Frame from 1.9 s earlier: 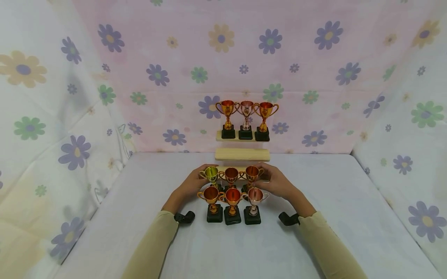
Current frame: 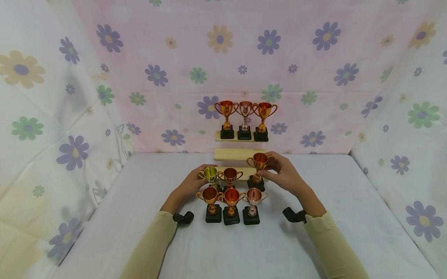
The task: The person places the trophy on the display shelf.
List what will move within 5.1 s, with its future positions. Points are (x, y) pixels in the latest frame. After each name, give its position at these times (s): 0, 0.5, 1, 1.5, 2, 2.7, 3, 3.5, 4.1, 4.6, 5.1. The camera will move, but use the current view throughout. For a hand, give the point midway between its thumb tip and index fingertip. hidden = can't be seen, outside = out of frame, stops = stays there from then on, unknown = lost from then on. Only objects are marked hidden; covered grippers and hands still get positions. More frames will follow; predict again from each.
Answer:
small gold trophy with black base: (258, 170) (259, 168) (257, 164) (254, 155) (247, 150) (237, 142) (235, 143) (231, 143) (227, 142) stops
right hand: (253, 166) (254, 162) (253, 159) (251, 150) (243, 143) (234, 136) (231, 136) (227, 137) (223, 134) (221, 133) (220, 132)

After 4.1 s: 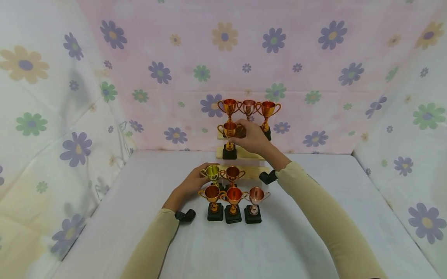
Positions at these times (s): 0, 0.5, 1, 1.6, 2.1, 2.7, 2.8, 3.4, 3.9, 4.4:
right hand: (226, 133) (223, 132) (223, 131) (224, 132) (234, 134) (248, 142) (250, 144) (258, 158) (257, 166) (251, 184)

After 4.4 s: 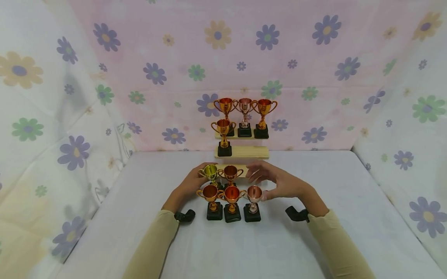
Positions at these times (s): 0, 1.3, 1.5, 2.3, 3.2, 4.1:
small rose-silver trophy with black base: (254, 203) (254, 202) (253, 203) (257, 197) (259, 179) (257, 160)
right hand: (248, 182) (247, 200) (248, 200) (251, 193) (253, 173) (252, 153)

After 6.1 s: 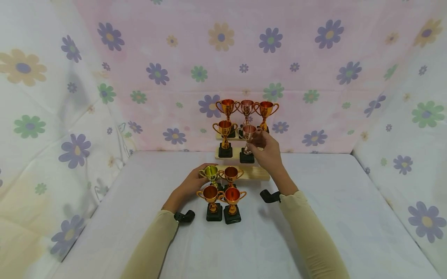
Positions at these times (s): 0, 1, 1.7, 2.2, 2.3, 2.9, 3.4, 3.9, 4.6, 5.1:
right hand: (245, 141) (242, 137) (240, 136) (244, 138) (246, 139) (251, 149) (239, 161) (230, 172) (225, 177) (226, 177)

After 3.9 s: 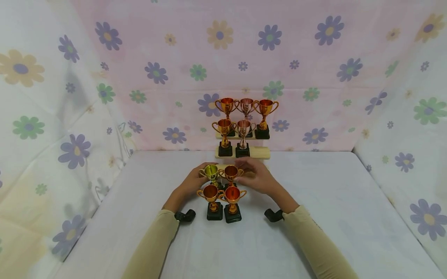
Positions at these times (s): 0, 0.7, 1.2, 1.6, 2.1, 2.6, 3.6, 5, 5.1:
small bronze trophy with black base: (230, 179) (231, 179) (233, 178) (234, 177) (238, 175) (241, 169) (255, 153) (263, 142) (263, 142)
right hand: (230, 171) (225, 176) (226, 176) (228, 172) (233, 168) (237, 160) (251, 146) (261, 138) (260, 138)

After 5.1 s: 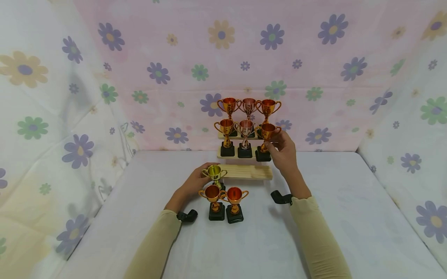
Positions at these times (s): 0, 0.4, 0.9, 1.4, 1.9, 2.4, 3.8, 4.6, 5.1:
right hand: (263, 138) (262, 139) (261, 141) (261, 141) (258, 143) (260, 143) (233, 191) (229, 203) (231, 199)

